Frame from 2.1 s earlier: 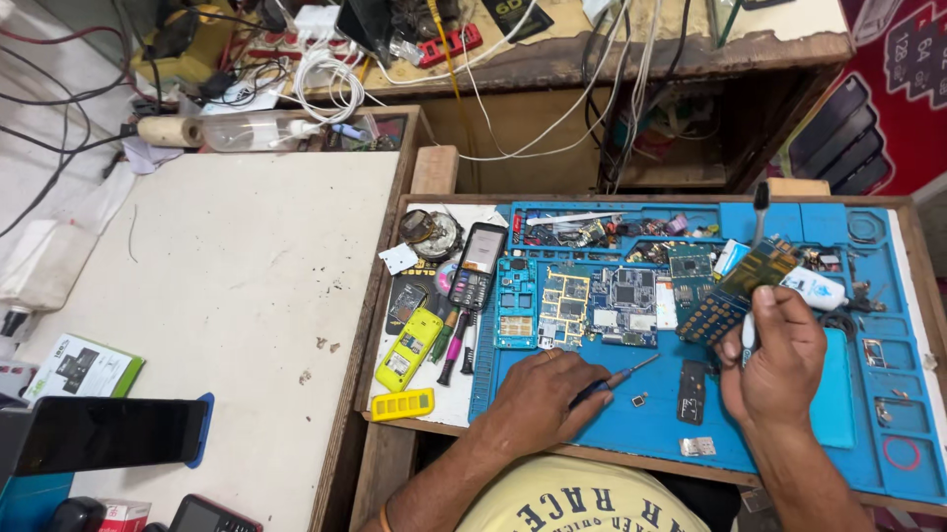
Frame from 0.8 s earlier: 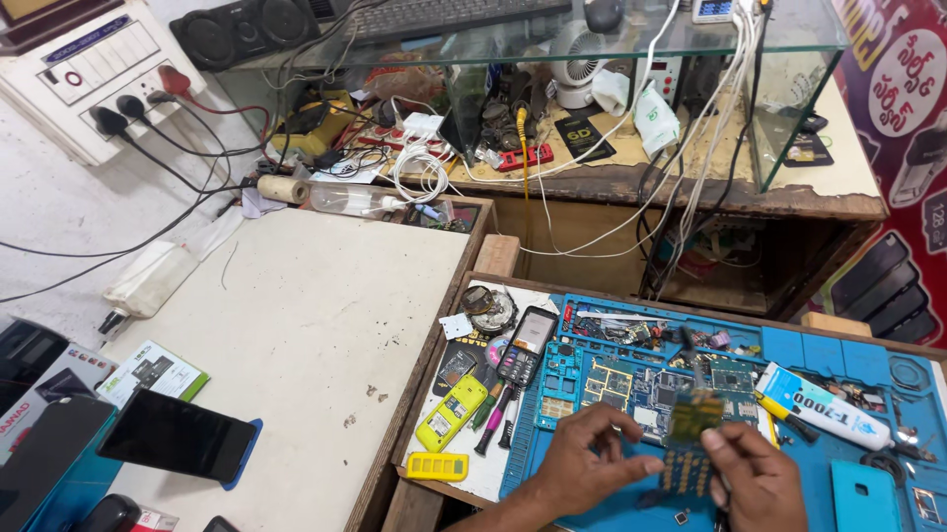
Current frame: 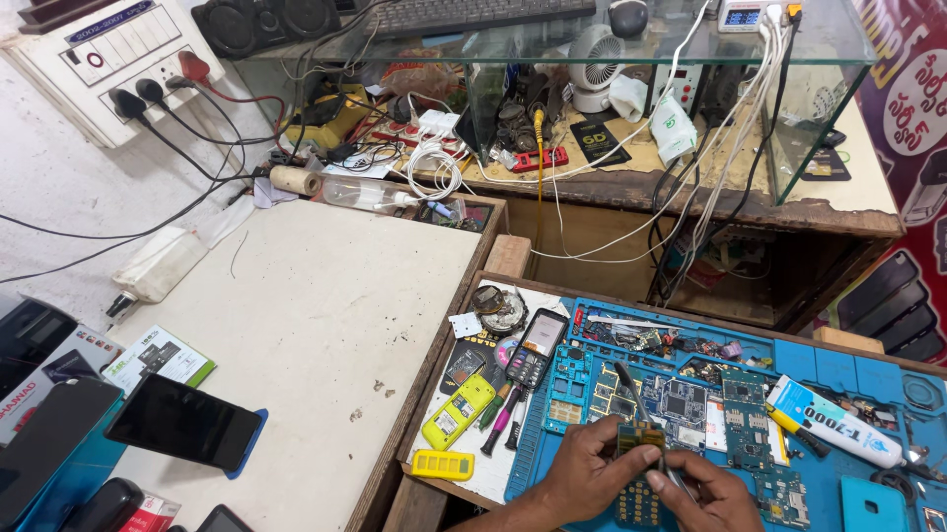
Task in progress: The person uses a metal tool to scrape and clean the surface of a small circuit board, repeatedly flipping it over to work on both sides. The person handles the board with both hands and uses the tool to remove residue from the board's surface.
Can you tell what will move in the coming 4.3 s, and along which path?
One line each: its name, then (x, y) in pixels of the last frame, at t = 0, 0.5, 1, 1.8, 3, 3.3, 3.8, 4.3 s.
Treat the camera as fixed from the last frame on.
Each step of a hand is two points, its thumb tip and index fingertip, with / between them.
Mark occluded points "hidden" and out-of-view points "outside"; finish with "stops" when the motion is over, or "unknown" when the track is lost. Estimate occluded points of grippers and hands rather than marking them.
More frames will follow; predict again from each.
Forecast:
small keypad circuit board: (639, 476) (637, 453) (635, 455) (644, 467) (655, 482) (657, 480) (642, 457) (653, 451)
white toothbrush with black bristles: (653, 440) (659, 430) (655, 434) (674, 421) (690, 422) (695, 421) (665, 434) (676, 429)
left hand: (652, 454)/(648, 449) (636, 437)/(642, 425) (639, 440)/(647, 426) (630, 429)/(635, 446) (660, 477)/(655, 468) (662, 480)/(660, 467) (641, 449)/(640, 451) (634, 440)/(647, 427)
right hand: (661, 480)/(654, 463) (664, 474)/(657, 471) (656, 477)/(652, 470) (671, 468)/(665, 457) (686, 458)/(682, 447) (689, 461)/(688, 450) (656, 473)/(660, 467) (671, 462)/(667, 457)

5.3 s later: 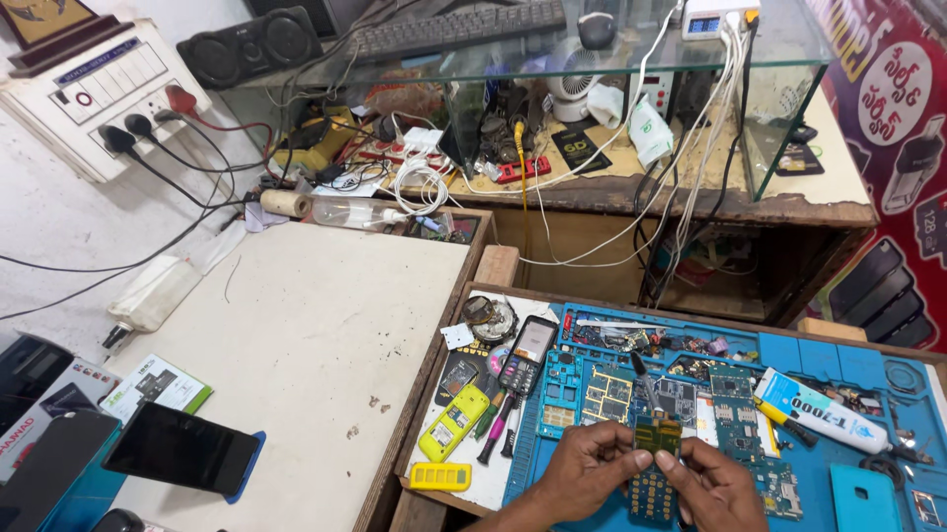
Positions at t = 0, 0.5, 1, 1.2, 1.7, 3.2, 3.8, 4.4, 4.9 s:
small keypad circuit board: (654, 470) (656, 468) (649, 460) (654, 471) (656, 482) (637, 467) (629, 453) (625, 461) (631, 449)
white toothbrush with black bristles: (660, 417) (661, 413) (660, 427) (659, 420) (655, 423) (653, 430) (658, 433) (655, 438) (654, 425)
left hand: (644, 458)/(646, 454) (641, 456)/(651, 449) (635, 447)/(645, 425) (642, 458)/(651, 440) (645, 461)/(642, 464) (629, 445)/(639, 436) (609, 423)/(621, 426) (610, 430)/(603, 441) (642, 455)/(644, 417)
right hand: (663, 462)/(658, 455) (668, 460)/(659, 449) (662, 460)/(653, 448) (664, 462)/(658, 459) (664, 461)/(652, 459) (658, 463)/(644, 458) (657, 469)/(646, 459) (648, 475)/(644, 464) (642, 477)/(643, 437)

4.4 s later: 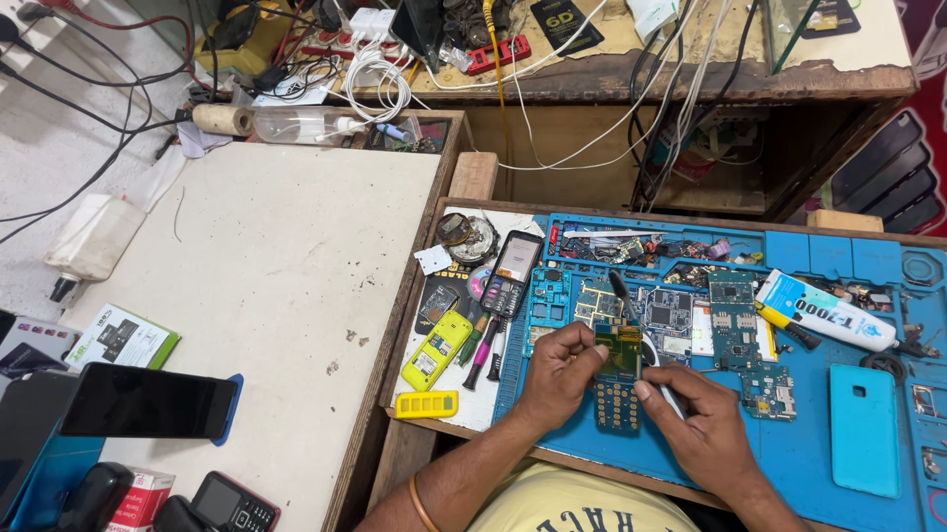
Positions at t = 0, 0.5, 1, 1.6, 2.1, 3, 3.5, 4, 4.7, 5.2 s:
small keypad circuit board: (617, 380) (625, 370) (595, 353) (642, 387) (636, 379) (615, 334) (604, 330) (603, 333) (560, 300) (604, 343)
white toothbrush with black bristles: (650, 355) (649, 343) (678, 334) (701, 324) (695, 324) (714, 315) (679, 327) (649, 355) (638, 373) (646, 361)
left hand: (602, 349)/(595, 361) (636, 376)/(639, 335) (572, 316)/(628, 324) (628, 363)/(657, 396) (620, 351)/(650, 388) (586, 331)/(630, 330) (592, 343)/(620, 312) (612, 371)/(613, 322) (564, 325)/(540, 253) (594, 359)/(593, 279)
right hand: (642, 393)/(638, 381) (636, 398)/(638, 357) (665, 375)/(661, 347) (693, 358)/(685, 348) (690, 357)/(682, 346) (716, 348)/(699, 330) (685, 367)/(694, 322) (656, 377)/(657, 342) (649, 397)/(638, 364) (652, 384)/(643, 349)

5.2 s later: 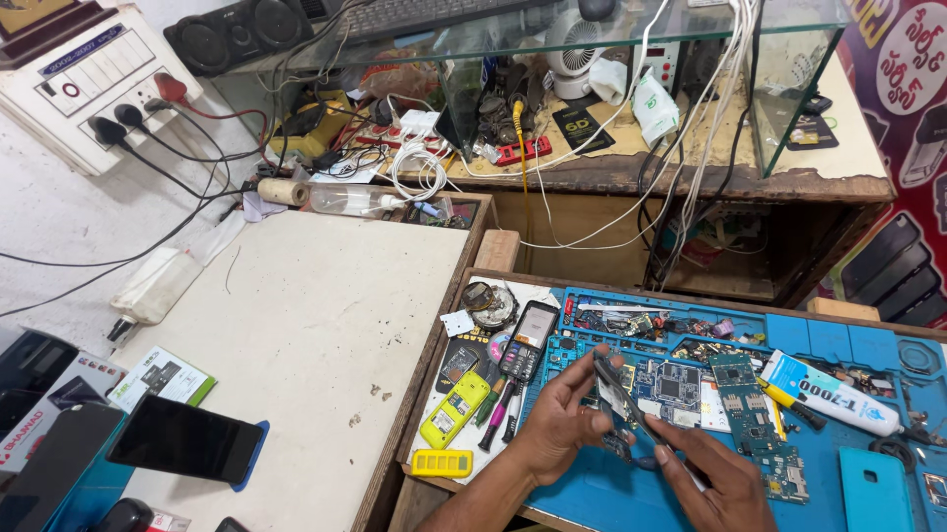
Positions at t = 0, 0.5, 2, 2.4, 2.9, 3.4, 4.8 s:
small keypad circuit board: (614, 406) (612, 411) (580, 405) (581, 407) (630, 420) (640, 433) (613, 448)
left hand: (604, 417)/(604, 347) (599, 464)/(601, 341) (531, 419)/(607, 361) (527, 420)/(606, 363) (660, 500)/(627, 359) (633, 420)/(622, 365) (607, 395)/(609, 391)
right hand: (662, 454)/(653, 418) (661, 448)/(657, 411) (662, 463)/(652, 419) (658, 462)/(647, 421) (677, 453)/(656, 429) (665, 457)/(651, 442) (638, 480)/(637, 495)

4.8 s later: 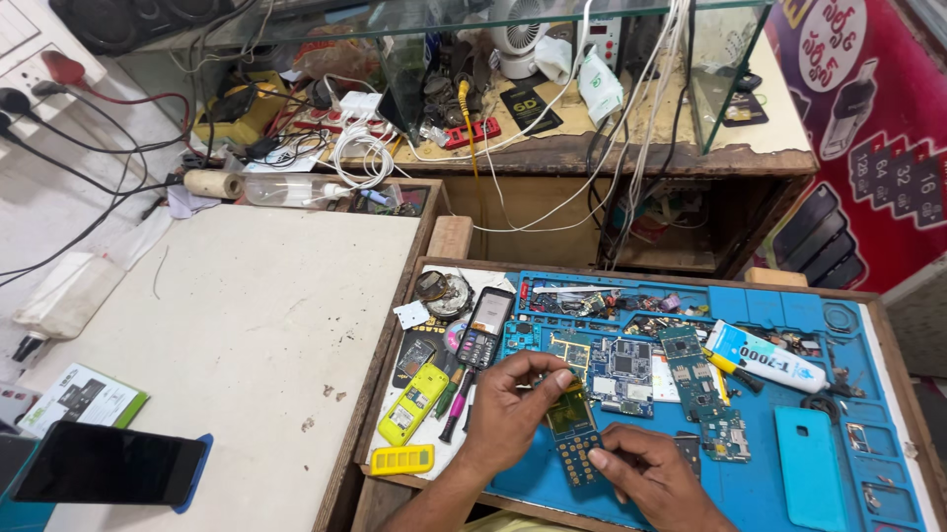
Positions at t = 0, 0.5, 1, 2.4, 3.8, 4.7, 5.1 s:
small keypad circuit board: (573, 429) (591, 410) (599, 401) (582, 413) (600, 402) (593, 396) (596, 391)
left hand: (564, 379)/(566, 374) (548, 361)/(562, 346) (564, 380)/(569, 341) (590, 405)/(582, 353) (585, 395)/(580, 405) (575, 383)/(581, 400) (588, 396)/(586, 396)
right hand: (598, 456)/(598, 471) (616, 433)/(609, 450) (622, 429)/(612, 446) (603, 445)/(600, 453) (616, 430)/(611, 442) (616, 430)/(606, 429) (620, 427)/(610, 428)

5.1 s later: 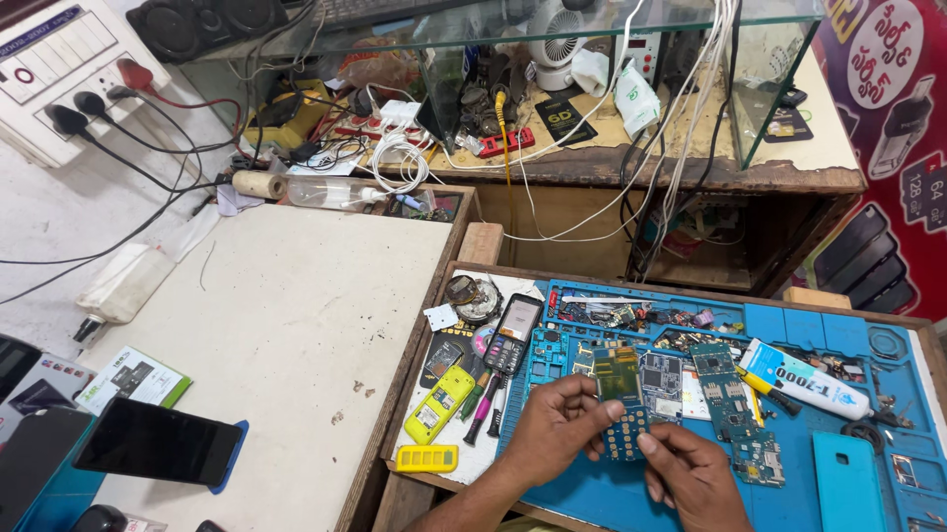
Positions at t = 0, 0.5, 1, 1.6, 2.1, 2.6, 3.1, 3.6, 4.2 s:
white toothbrush with black bristles: hidden (644, 424) (649, 421) (653, 419) (675, 399) (673, 408) (654, 399) stops
left hand: (614, 407)/(612, 407) (616, 414)/(615, 412) (617, 412)/(615, 412) (616, 416)/(617, 406) (619, 412)/(608, 370) (623, 415)/(613, 377) (616, 428)/(609, 420) (610, 423)/(612, 380) (613, 433)/(616, 385)
right hand: (645, 442)/(634, 443) (658, 435)/(629, 434) (659, 435)/(642, 429) (659, 434)/(649, 424) (660, 435)/(661, 418) (648, 443)/(657, 425) (657, 429)/(645, 427) (641, 441)/(641, 428) (622, 453)/(640, 416)

